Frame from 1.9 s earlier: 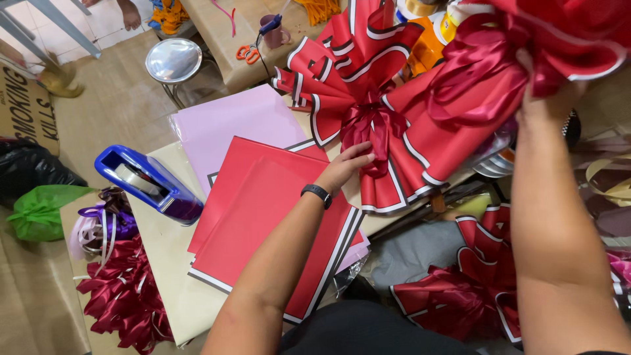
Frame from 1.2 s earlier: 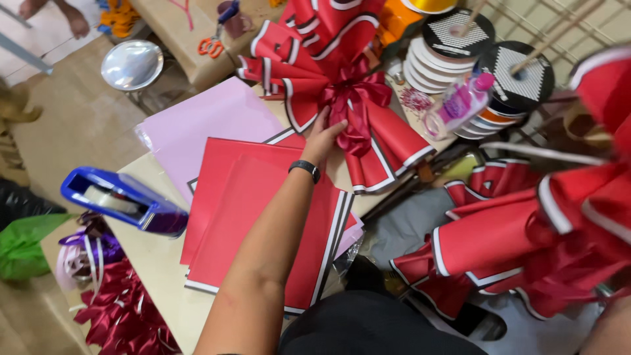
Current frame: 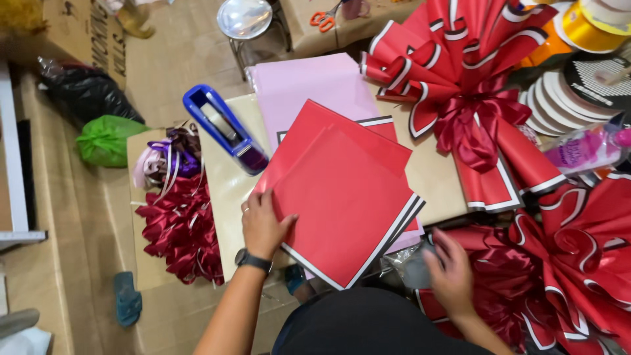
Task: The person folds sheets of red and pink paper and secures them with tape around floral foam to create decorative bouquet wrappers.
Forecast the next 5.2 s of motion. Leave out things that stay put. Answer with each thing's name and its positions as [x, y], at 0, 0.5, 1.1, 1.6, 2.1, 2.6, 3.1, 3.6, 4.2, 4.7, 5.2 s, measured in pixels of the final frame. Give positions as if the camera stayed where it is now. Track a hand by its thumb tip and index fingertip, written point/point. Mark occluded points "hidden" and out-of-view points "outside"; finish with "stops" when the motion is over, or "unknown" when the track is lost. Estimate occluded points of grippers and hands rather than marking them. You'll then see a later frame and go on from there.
red paper sheet with striped border: [340, 202] [340, 202] [343, 198] [352, 176] [332, 190] [332, 175] [334, 164] [340, 179] [336, 181] [344, 167] [365, 184]
left hand: [296, 215]/[269, 189] [297, 210]/[277, 182] [314, 193]/[295, 180] [351, 190]/[345, 197] [305, 225]/[288, 199] [338, 212]/[335, 191] [334, 187]/[312, 184] [351, 188]/[338, 181] [342, 191]/[331, 182] [337, 196]/[305, 176] [304, 202]/[309, 196]
right hand: [427, 252]/[437, 231] [371, 193]/[383, 160] [373, 194]/[377, 179] [394, 196]/[380, 180] [351, 218]/[352, 207] [338, 216]/[340, 194] [346, 215]/[341, 207] [347, 208]/[345, 199] [352, 201]/[359, 178] [378, 167]/[382, 160] [343, 233]/[345, 227]

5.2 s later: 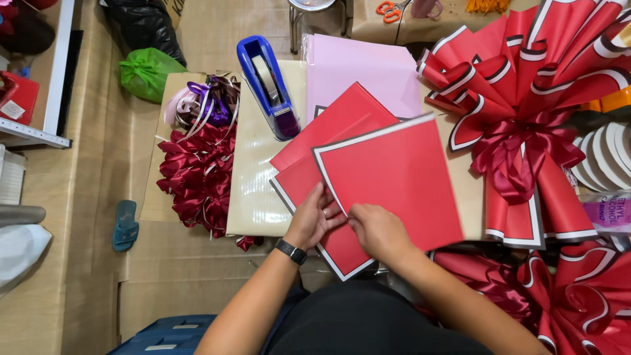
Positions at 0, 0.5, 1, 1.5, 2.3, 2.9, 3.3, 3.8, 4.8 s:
red paper sheet with striped border: [389, 182] [375, 199] [365, 171] [359, 162] [371, 158] [375, 157] [388, 174] [397, 164] [332, 176]
left hand: [322, 184]/[327, 181] [316, 180]/[320, 176] [331, 193]/[322, 189] [322, 173]/[311, 178] [361, 191]/[358, 171] [373, 175]/[363, 156] [396, 203]/[399, 184] [396, 200]/[382, 161] [338, 193]/[334, 184]
right hand: [352, 225]/[355, 220] [367, 230]/[371, 214] [420, 171]/[436, 149] [349, 221]/[343, 208] [380, 202]/[374, 188] [404, 167]/[432, 142] [410, 191]/[398, 174] [397, 175]/[398, 163] [609, 109]/[605, 105]

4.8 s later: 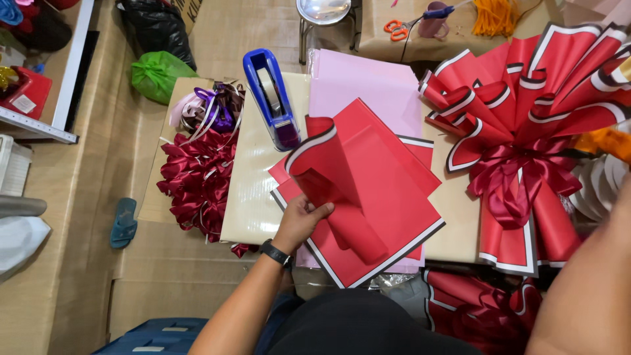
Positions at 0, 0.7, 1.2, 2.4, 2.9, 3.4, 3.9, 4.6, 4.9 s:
red paper sheet with striped border: [330, 187] [340, 187] [359, 174] [363, 167] [352, 173] [342, 197] [354, 201] [339, 219] [247, 211]
floral foam block wrapped in orange: [601, 143] [369, 170] hidden [376, 162] [375, 168] [370, 180] [357, 196] [344, 211] [284, 206]
left hand: [335, 205]/[332, 196] [341, 199]/[334, 187] [360, 181]/[350, 178] [370, 176]/[359, 173] [365, 178]/[357, 168] [404, 199]/[394, 197] [392, 210]/[382, 202] [353, 212]/[357, 201] [298, 204]/[296, 195]
right hand: [609, 139]/[605, 134] [354, 193]/[360, 182] [369, 176]/[373, 171] [369, 171]/[378, 164] [367, 178]/[381, 160] [366, 197]/[380, 192] [394, 158]/[402, 124] [358, 162]/[368, 160] [407, 205]/[425, 172]

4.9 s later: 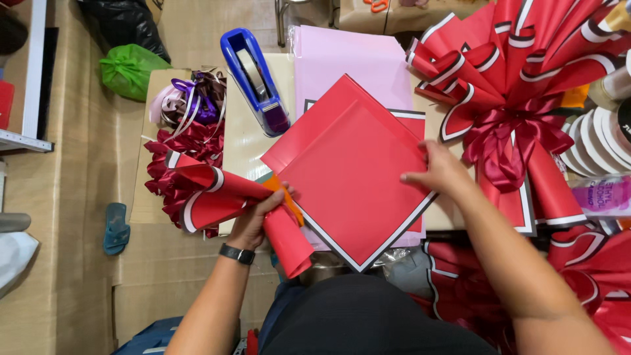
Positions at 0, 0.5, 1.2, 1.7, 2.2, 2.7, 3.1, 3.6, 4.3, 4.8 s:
red paper sheet with striped border: [242, 202] [256, 194] [242, 195] [235, 197] [217, 201] [239, 193] [265, 186] [265, 185] [268, 185] [256, 185]
red paper sheet with striped border: [357, 187] [340, 181] [333, 180] [324, 167] [289, 202] [353, 171] [354, 197] [356, 188] [361, 180] [351, 153]
floral foam block wrapped in orange: [279, 193] [281, 185] [282, 189] [269, 184] [262, 183] [294, 185] [308, 186] [308, 186] [309, 186] [279, 168]
left hand: [294, 190]/[290, 181] [290, 182]/[282, 178] [286, 180]/[286, 176] [277, 187]/[280, 179] [261, 184]/[273, 169] [285, 180]/[304, 161] [307, 177]/[315, 165] [310, 177]/[313, 168] [310, 181]/[315, 170] [298, 176]/[289, 163]
right hand: [403, 180]/[418, 145] [408, 179]/[415, 165] [420, 152]/[419, 132] [387, 229]/[400, 176] [426, 132]/[429, 132] [421, 150]/[428, 144] [393, 190]/[395, 181] [383, 196]/[378, 180] [376, 195]/[373, 181] [410, 162]/[406, 158]

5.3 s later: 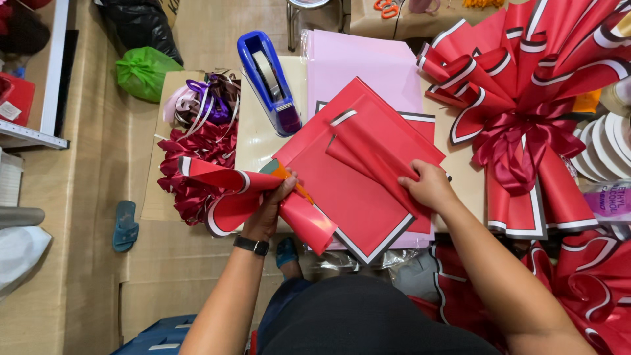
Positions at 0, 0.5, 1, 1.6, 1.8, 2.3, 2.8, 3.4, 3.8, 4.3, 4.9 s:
red paper sheet with striped border: [256, 192] [287, 188] [307, 183] [303, 179] [306, 183] [305, 199] [308, 201] [306, 203] [320, 224] [300, 175] [313, 204]
red paper sheet with striped border: [383, 163] [382, 163] [341, 141] [351, 147] [356, 145] [377, 174] [383, 193] [388, 210] [395, 219] [368, 179] [382, 186]
floral foam block wrapped in orange: [281, 176] [304, 166] [328, 158] [325, 158] [327, 158] [332, 162] [339, 161] [342, 160] [344, 173] [331, 146] [330, 154]
left hand: [301, 178]/[293, 170] [332, 176]/[323, 165] [339, 176]/[329, 174] [317, 213]/[310, 201] [316, 218]/[310, 204] [314, 227]/[310, 205] [315, 229]/[314, 201] [344, 189]/[346, 156] [347, 192]/[349, 162] [351, 188]/[347, 153] [343, 180]/[336, 139]
right hand: [400, 182]/[409, 178] [399, 180]/[406, 171] [344, 196]/[347, 181] [349, 185]/[359, 178] [350, 184]/[362, 178] [362, 182]/[370, 170] [368, 175]/[364, 169] [370, 176]/[372, 167] [366, 190]/[365, 175] [345, 213]/[336, 203] [406, 190]/[403, 195]

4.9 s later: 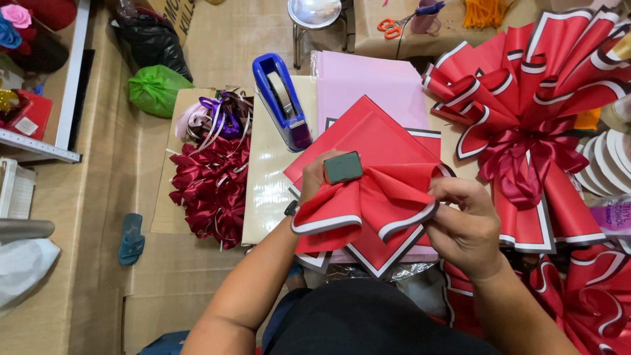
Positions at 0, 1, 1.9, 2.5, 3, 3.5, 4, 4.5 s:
red paper sheet with striped border: [327, 217] [372, 129] [329, 215] [331, 227] [320, 228] [266, 173] [349, 161] [386, 91]
red paper sheet with striped border: [396, 199] [427, 124] [411, 217] [413, 237] [403, 193] [324, 141] [398, 120] [404, 107]
floral foam block wrapped in orange: [343, 169] hidden [375, 190] [374, 196] [361, 184] [364, 169] [366, 154] [368, 139]
strip of clear tape: hidden hidden [326, 158] [324, 158] [321, 166] [361, 143] hidden hidden
left hand: [356, 193]/[349, 154] [404, 168]/[385, 150] [376, 207]/[377, 167] [382, 208]/[382, 175] [383, 194]/[373, 186] [354, 177]/[332, 170] [373, 171]/[360, 144] [388, 168]/[358, 123]
right hand: [422, 203]/[419, 207] [281, 139]/[291, 124] [397, 184]/[392, 178] [373, 184]/[370, 152] [299, 137]/[289, 130] [383, 140]/[381, 138] [371, 181]/[369, 184] [380, 160]/[394, 145]

